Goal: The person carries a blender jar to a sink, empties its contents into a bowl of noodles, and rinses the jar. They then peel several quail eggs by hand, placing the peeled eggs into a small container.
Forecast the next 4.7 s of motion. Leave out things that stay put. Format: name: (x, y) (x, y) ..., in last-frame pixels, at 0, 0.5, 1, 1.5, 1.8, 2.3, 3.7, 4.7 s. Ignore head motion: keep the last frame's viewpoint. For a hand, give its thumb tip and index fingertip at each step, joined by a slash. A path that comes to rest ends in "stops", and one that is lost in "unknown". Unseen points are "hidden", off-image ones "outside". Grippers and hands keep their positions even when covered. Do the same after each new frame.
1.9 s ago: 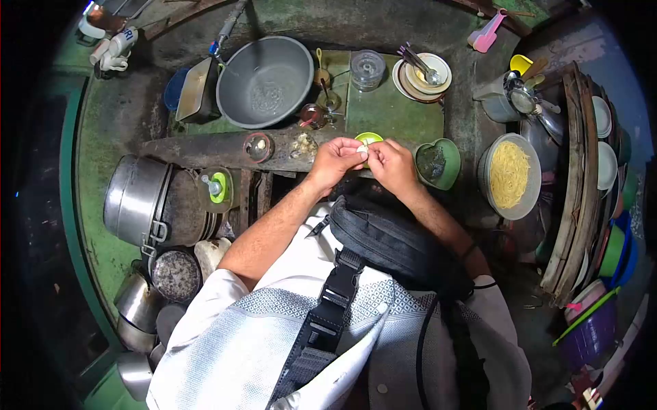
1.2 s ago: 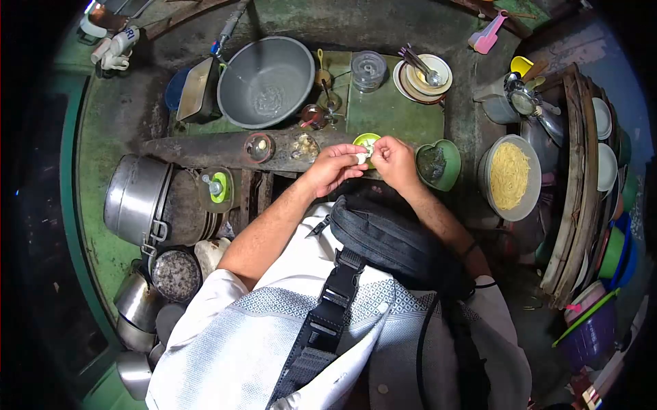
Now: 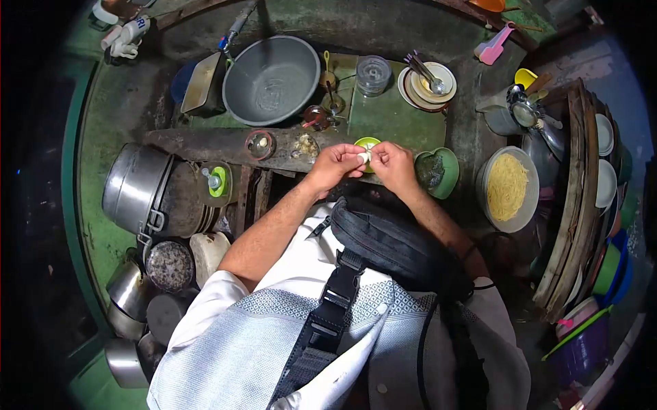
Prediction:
quail egg: (364, 157) (351, 152) (304, 146) (274, 148) (259, 150) stops
clear plastic bag of quail eggs: (305, 148) (305, 148) (305, 148) (305, 148) (306, 149) (313, 162) (313, 149) (317, 150)
left hand: (361, 155)/(364, 150) (346, 150)/(355, 145) (302, 148)/(298, 146) (269, 147)/(265, 141) (303, 151)/(302, 146) (311, 150)/(312, 147) (306, 152)/(309, 137) (372, 159)/(373, 149)
right hand: (373, 153)/(375, 149) (378, 152)/(381, 152) (373, 156)/(373, 156) (361, 166)/(365, 166) (350, 169)/(352, 170) (323, 163)/(315, 151) (317, 154)/(316, 142) (381, 158)/(380, 148)

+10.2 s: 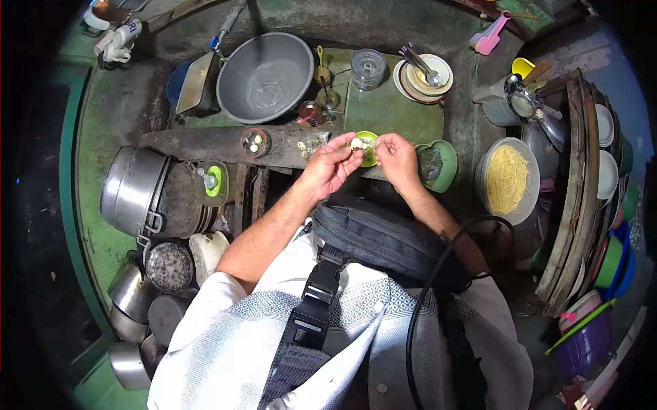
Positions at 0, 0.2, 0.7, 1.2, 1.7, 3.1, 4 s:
left hand: (349, 145)/(356, 134) (354, 144)/(358, 134) (355, 143)/(362, 136) (357, 145)/(363, 139) (353, 145)/(360, 138) (361, 154)/(357, 140) (351, 148)/(355, 138)
right hand: (377, 140)/(376, 140) (370, 142)/(369, 139) (372, 142)/(374, 143) (370, 145)/(373, 141) (370, 147)/(370, 147) (366, 149)/(365, 146) (377, 142)/(375, 142)

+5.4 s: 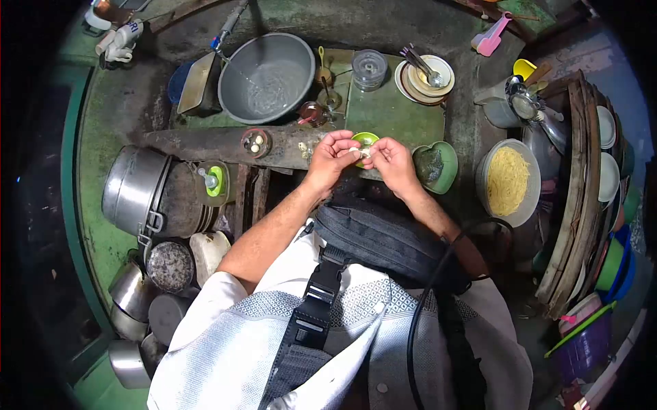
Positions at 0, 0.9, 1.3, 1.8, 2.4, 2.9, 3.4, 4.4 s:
quail egg: (356, 153) (271, 151) (252, 143) (261, 147) stops
quail egg: hidden hidden hidden hidden (313, 150) (350, 150) (357, 152) (358, 152)
left hand: (357, 152)/(352, 132) (275, 147)/(268, 141) (253, 140)/(249, 134) (312, 150)/(311, 145) (314, 154)/(311, 143) (351, 156)/(348, 143) (359, 158)/(355, 145) (356, 155)/(359, 143)

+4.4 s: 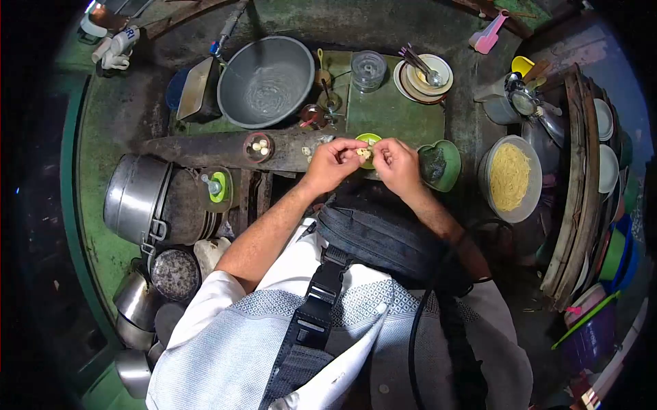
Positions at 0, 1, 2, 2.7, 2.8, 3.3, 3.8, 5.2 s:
left hand: (362, 156)/(364, 144) (363, 156)/(362, 145) (364, 154)/(360, 145) (365, 159)/(366, 143) (363, 157)/(364, 142) (365, 159)/(364, 146) (358, 149)/(361, 139) (357, 143)/(365, 140)

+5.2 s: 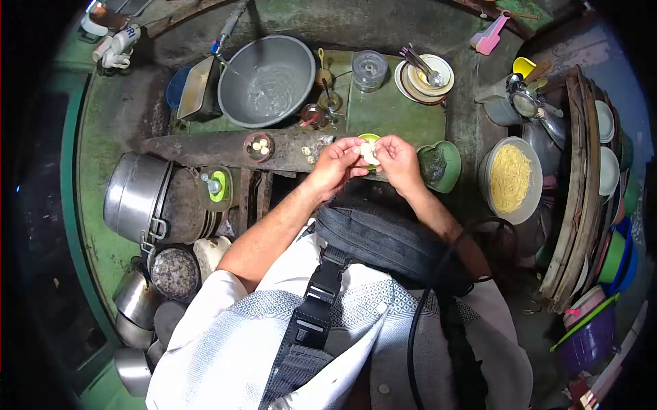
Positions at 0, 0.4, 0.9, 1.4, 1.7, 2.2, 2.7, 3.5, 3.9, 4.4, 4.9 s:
quail egg: (366, 150) (365, 153) (361, 152) (364, 151) (366, 150) (365, 152) (358, 150) (351, 147) (267, 141) (256, 152) (256, 152)
left hand: (357, 144)/(365, 141) (363, 149)/(365, 141) (358, 147)/(361, 137) (365, 153)/(360, 137) (367, 151)/(362, 135) (359, 148)/(365, 143) (355, 149)/(351, 132) (350, 144)/(347, 136) (272, 140)/(268, 135) (297, 158)/(296, 149) (317, 168)/(315, 158)
right hand: (376, 144)/(374, 145) (372, 149)/(370, 150) (384, 144)/(380, 144) (372, 149)/(371, 148) (374, 148)/(375, 148) (372, 152)/(373, 151) (384, 148)/(381, 147) (377, 149)/(376, 151) (378, 151)/(380, 150) (371, 153)/(377, 155) (380, 162)/(383, 162)

